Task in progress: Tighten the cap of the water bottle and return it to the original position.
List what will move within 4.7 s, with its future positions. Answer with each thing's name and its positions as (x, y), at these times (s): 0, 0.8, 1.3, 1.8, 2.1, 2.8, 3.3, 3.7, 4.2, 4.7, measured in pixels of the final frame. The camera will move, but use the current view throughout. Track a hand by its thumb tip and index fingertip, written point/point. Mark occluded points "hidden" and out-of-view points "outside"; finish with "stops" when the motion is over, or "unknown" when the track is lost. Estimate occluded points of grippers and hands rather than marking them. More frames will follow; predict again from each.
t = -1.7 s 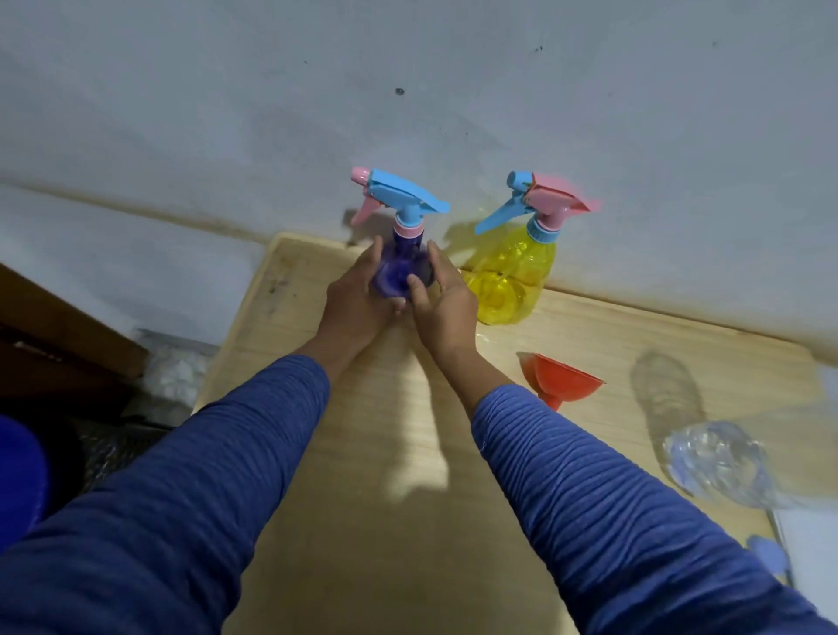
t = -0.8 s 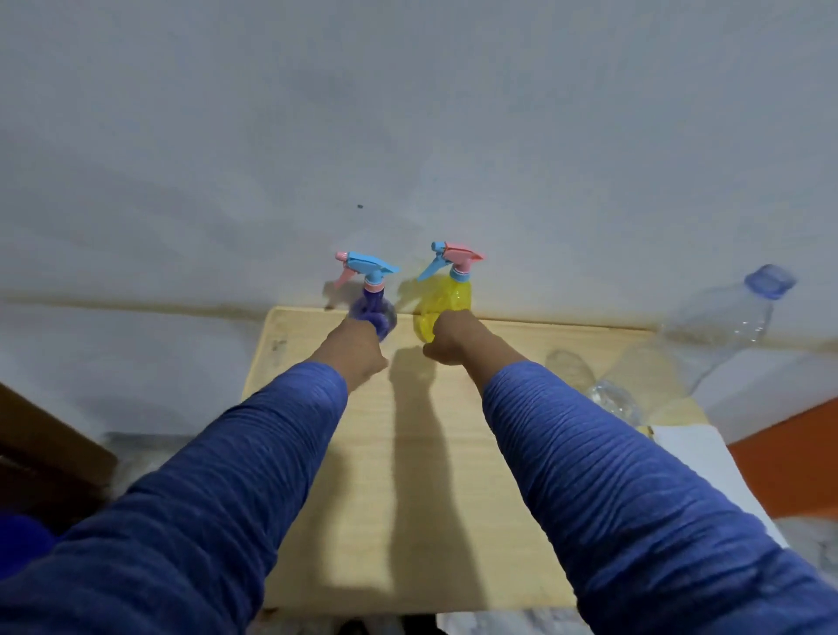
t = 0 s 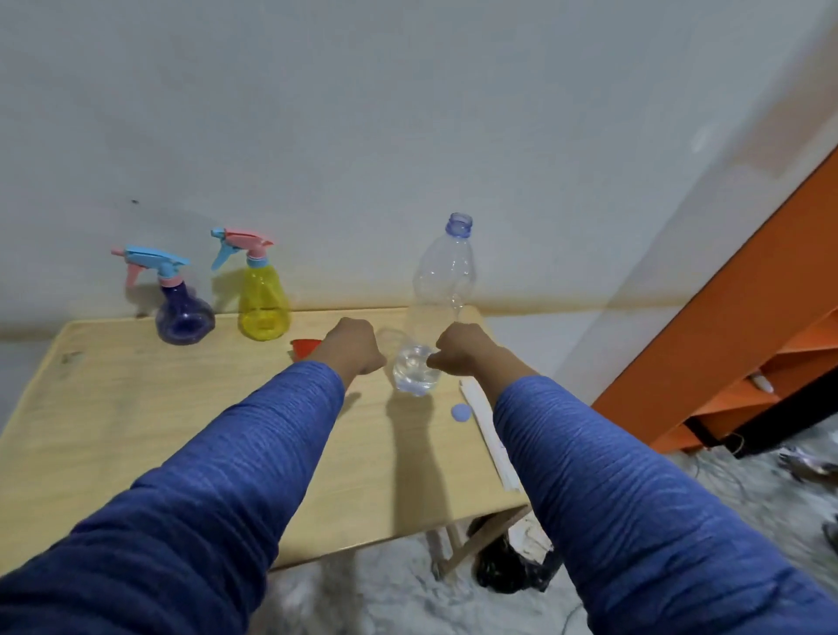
blue bottle cap: (461, 412) (466, 411) (483, 319) (469, 217) (468, 221) (470, 223) (475, 227) (474, 224) (465, 222) (454, 218)
left hand: (378, 355)/(359, 349) (486, 305)/(412, 254) (463, 301)/(418, 253) (461, 297)/(420, 250) (461, 297)/(419, 250) (461, 299)/(421, 250) (463, 301)/(422, 251) (460, 314)/(415, 253) (354, 356)/(303, 327) (348, 349)/(295, 331)
right hand: (433, 357)/(447, 363) (462, 423)/(457, 396) (479, 320)/(478, 310) (474, 221)/(454, 204) (461, 223)/(449, 210) (459, 228)/(451, 218) (456, 228)/(458, 222) (454, 277)/(488, 229) (412, 340)/(470, 284) (404, 348)/(460, 295)

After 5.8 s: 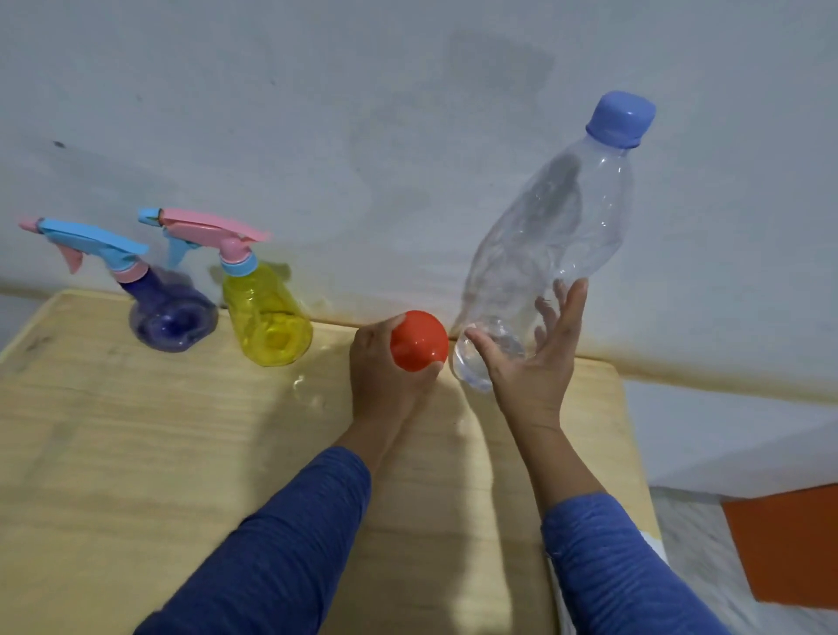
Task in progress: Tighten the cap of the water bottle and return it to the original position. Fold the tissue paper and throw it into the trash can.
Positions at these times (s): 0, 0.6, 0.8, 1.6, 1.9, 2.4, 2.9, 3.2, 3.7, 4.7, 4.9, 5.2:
clear plastic water bottle: (537, 255) (532, 258) (522, 276) stops
red funnel: (419, 340) (408, 353) stops
white tissue sheet: hidden hidden hidden hidden outside outside outside outside (523, 494) (404, 451) (371, 436) (269, 422)
left hand: (437, 363)/(402, 316) (429, 367)/(378, 326) (402, 373)/(362, 348) (523, 551)/(514, 503) outside outside outside outside (450, 438)/(473, 435) (398, 461)/(396, 408) (359, 442)/(357, 392) (246, 427)/(243, 378)
right hand: (467, 331)/(569, 273) (461, 354)/(574, 285) (498, 393)/(555, 351) outside outside outside outside outside (632, 584)/(602, 548) (421, 470)/(457, 431) (385, 452)/(419, 412) (278, 436)/(314, 392)

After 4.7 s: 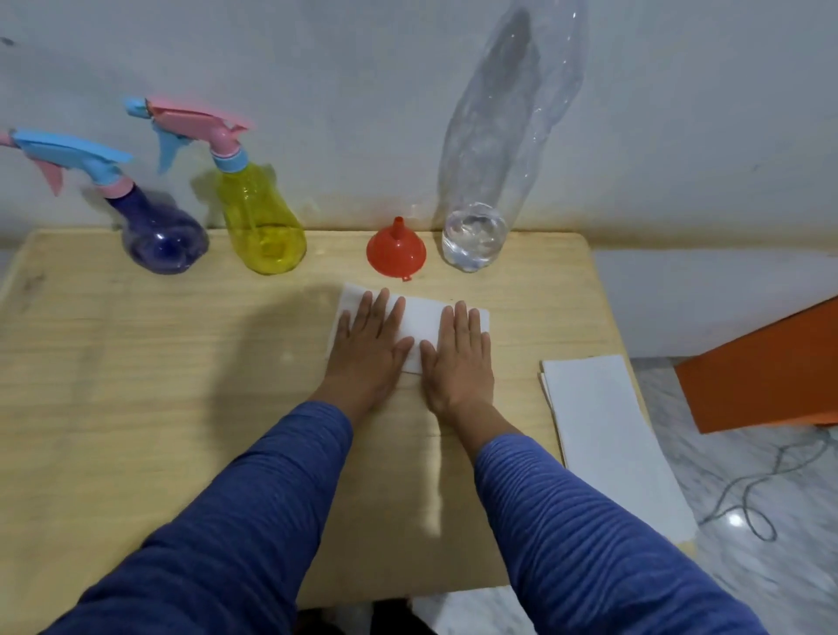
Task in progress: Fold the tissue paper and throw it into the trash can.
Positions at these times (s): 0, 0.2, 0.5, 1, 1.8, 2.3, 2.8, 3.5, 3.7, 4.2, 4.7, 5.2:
white tissue sheet: (410, 327) (379, 320) (283, 322) (95, 360) (193, 403) (400, 423) (329, 467) (52, 568) (103, 573) (377, 575) (612, 543) outside
left hand: (407, 334)/(397, 292) (370, 324)/(359, 283) (264, 327)/(249, 286) (69, 374)/(45, 332) (165, 425)/(157, 376) (378, 449)/(378, 405) (291, 502)/(301, 462) (14, 596)/(11, 533) (66, 603)/(64, 539) (339, 587)/(351, 569) (595, 544)/(581, 535) outside
right hand: (428, 338)/(453, 303) (395, 328)/(418, 293) (295, 329)/(320, 290) (111, 369)/(128, 324) (221, 420)/(224, 370) (421, 445)/(431, 398) (345, 490)/(363, 438) (62, 595)/(79, 526) (117, 599)/(132, 530) (404, 580)/(397, 580) (668, 566)/(659, 552) outside

